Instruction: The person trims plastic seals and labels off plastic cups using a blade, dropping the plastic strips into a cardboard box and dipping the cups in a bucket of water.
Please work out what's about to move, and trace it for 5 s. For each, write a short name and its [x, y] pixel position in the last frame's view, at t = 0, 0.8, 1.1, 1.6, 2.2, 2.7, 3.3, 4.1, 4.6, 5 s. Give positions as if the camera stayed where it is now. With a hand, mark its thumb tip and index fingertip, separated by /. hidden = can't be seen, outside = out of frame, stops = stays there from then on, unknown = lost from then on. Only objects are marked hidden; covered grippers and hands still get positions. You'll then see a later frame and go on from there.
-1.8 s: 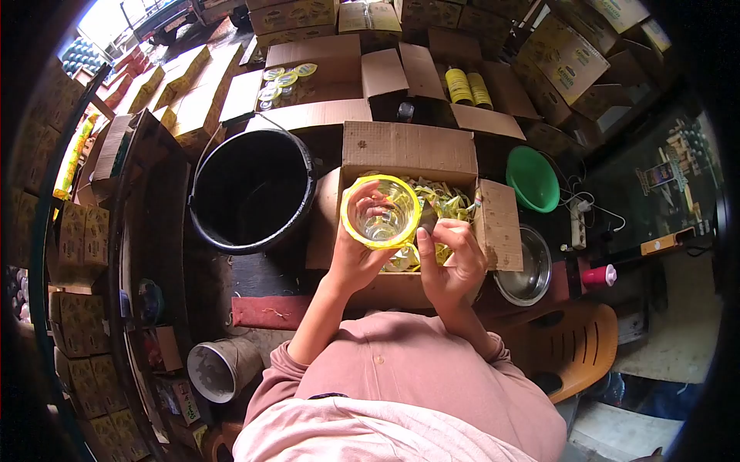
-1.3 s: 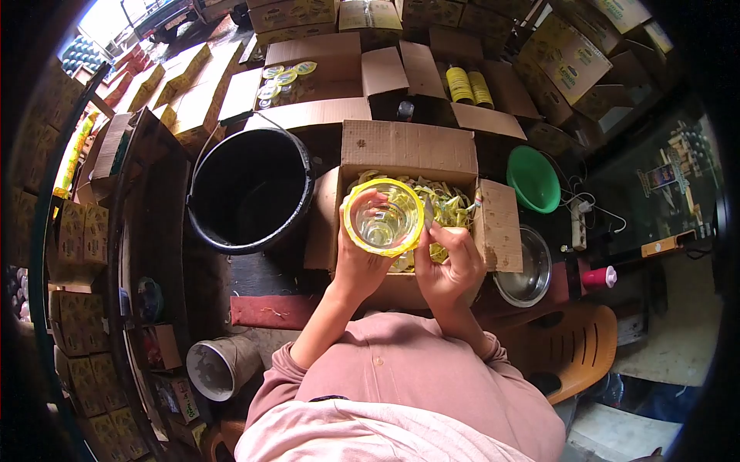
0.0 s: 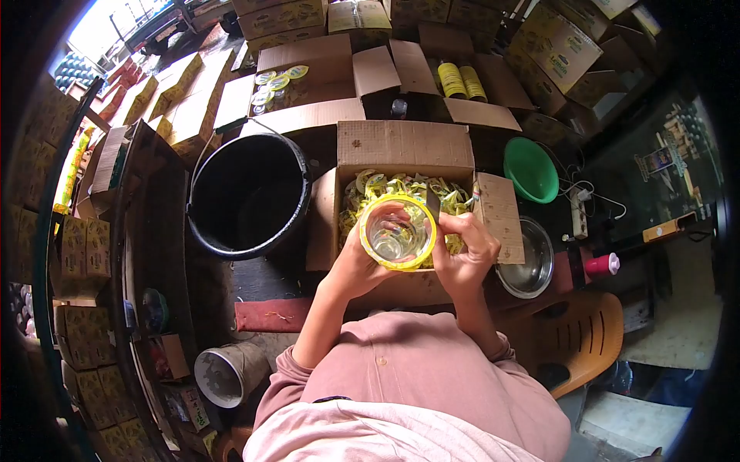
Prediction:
open clear plastic cup with yellow rim: [397, 232] [385, 222] [393, 231] [393, 230] [398, 237] [403, 236] [400, 216] [409, 234] [394, 219] [402, 225]
small metal blade: [434, 204] [427, 218] [434, 204] [435, 211] [437, 208] [438, 205] [439, 213] [442, 204] [437, 214] [441, 203]
left hand: [415, 264]/[398, 208] [418, 253]/[384, 195] [419, 262]/[391, 198] [420, 261]/[392, 200] [415, 266]/[398, 205] [417, 266]/[404, 202] [420, 247]/[397, 190] [419, 265]/[415, 208] [420, 249]/[397, 193] [427, 257]/[403, 197]

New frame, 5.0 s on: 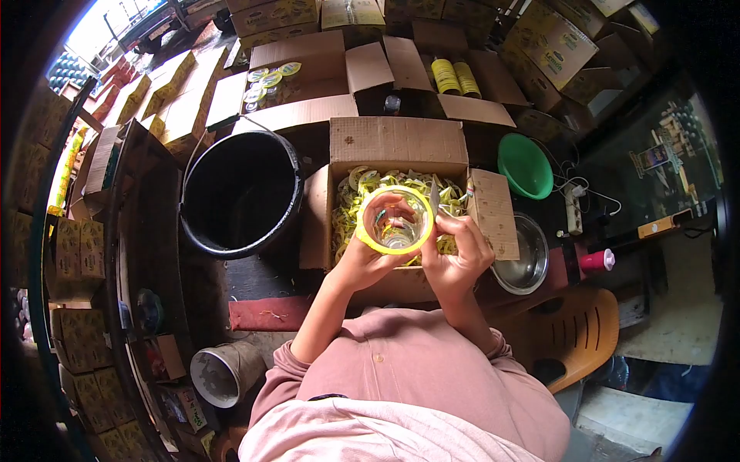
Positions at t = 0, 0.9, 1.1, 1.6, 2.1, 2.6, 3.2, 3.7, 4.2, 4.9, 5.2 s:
left hand: [421, 254]/[397, 194] [412, 249]/[392, 197] [408, 251]/[392, 198] [402, 237]/[387, 185] [415, 253]/[400, 199] [411, 249]/[398, 198] [409, 254]/[402, 200] [415, 262]/[410, 204] [411, 247]/[393, 190] stops

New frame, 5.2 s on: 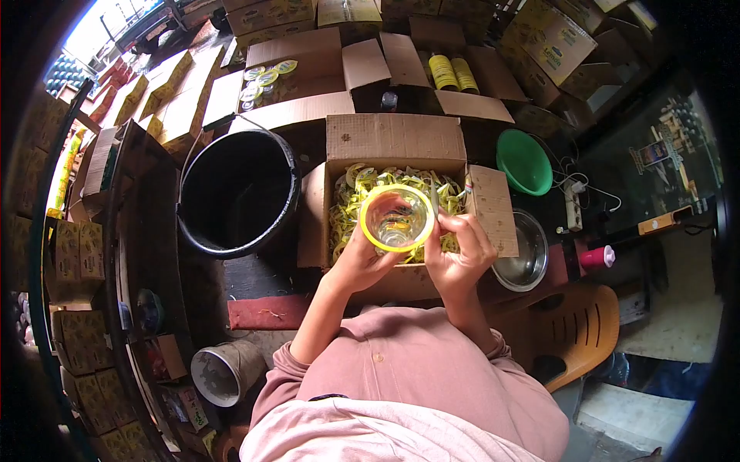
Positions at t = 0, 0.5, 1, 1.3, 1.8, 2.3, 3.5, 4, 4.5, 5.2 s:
left hand: [411, 247]/[391, 192] [414, 248]/[394, 191] [410, 256]/[400, 195] [413, 261]/[401, 198] [416, 268]/[410, 205] [411, 266]/[402, 202] [407, 251]/[397, 196] [408, 253]/[400, 201] [404, 246]/[395, 195] [401, 256]/[399, 204]

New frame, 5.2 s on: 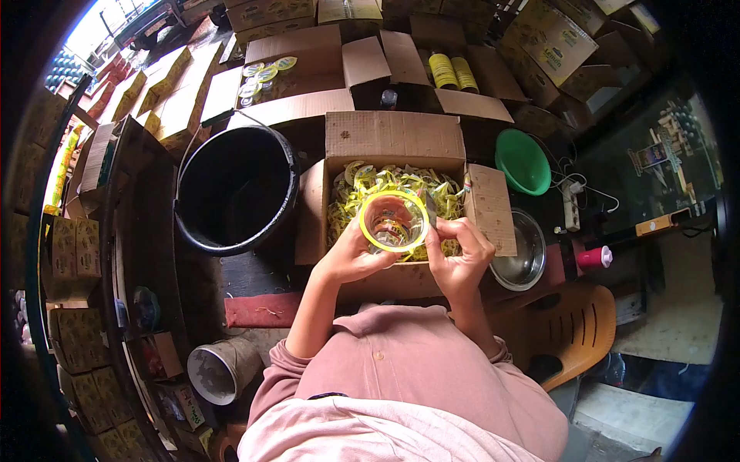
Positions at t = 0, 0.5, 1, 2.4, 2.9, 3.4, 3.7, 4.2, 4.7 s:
left hand: [402, 254]/[400, 201] [414, 256]/[407, 202] [412, 253]/[396, 196] [418, 246]/[397, 189] [418, 256]/[405, 196] [412, 259]/[403, 199] [407, 259]/[401, 198] [407, 263]/[404, 201] [405, 264]/[405, 206]

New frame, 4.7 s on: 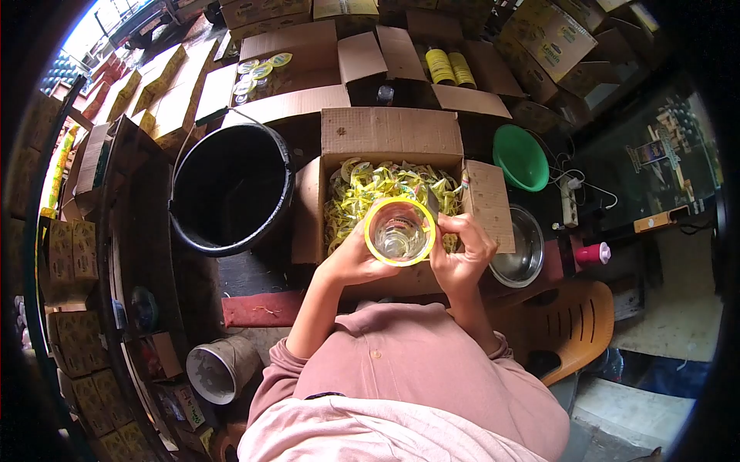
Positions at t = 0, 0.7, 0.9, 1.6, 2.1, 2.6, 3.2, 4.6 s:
open clear plastic cup with yellow rim: [400, 232] [390, 224] [386, 223] [400, 229] [386, 222] [364, 210] [365, 203] [234, 186]
small metal blade: [432, 204] [439, 205] [434, 210] [436, 202] [482, 184] [474, 198] [473, 184] [467, 199]
left hand: [403, 264]/[402, 204] [404, 245]/[396, 192] [395, 234]/[391, 189] [414, 253]/[399, 199] [395, 234]/[381, 192] [368, 203]/[354, 174] [340, 187]/[354, 173] [165, 238]/[173, 220]
right hand: [431, 223]/[437, 219] [436, 223]/[443, 222] [432, 229]/[436, 230] [434, 222]/[440, 220] [481, 196]/[484, 198] [473, 202]/[486, 194] [468, 189]/[483, 183] [249, 201]/[244, 169]

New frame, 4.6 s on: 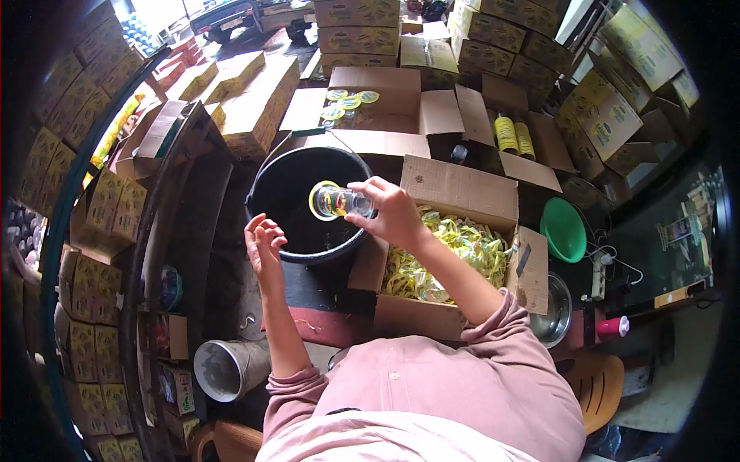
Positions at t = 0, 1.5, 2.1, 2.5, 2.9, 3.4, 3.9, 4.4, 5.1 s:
open clear plastic cup with yellow rim: [341, 202] [459, 154] stops
small metal blade: [523, 259] [523, 259] [523, 259] [523, 259] [523, 259] [523, 259] [523, 259] [524, 258] [532, 242]
sealed plastic cup with yellow lemon lid: [349, 118] [349, 118] [349, 118] [350, 122] [370, 119] [371, 111] [358, 270] [295, 214] [302, 215]
left hand: [256, 227]/[264, 214] [291, 211]/[283, 211] [298, 214]/[285, 208] [301, 219]/[282, 213] [300, 217]/[280, 209] [301, 217]/[278, 202] [349, 255]/[361, 242] [304, 212]/[287, 199] [324, 223]/[303, 202]
right hand: [351, 219]/[352, 190] [455, 161]/[459, 147] [387, 127]/[396, 114] [345, 123]/[354, 116] [364, 118]/[372, 112] [383, 135]/[387, 111] [420, 282]/[425, 266] [524, 263]/[528, 271] [526, 247]/[533, 246]

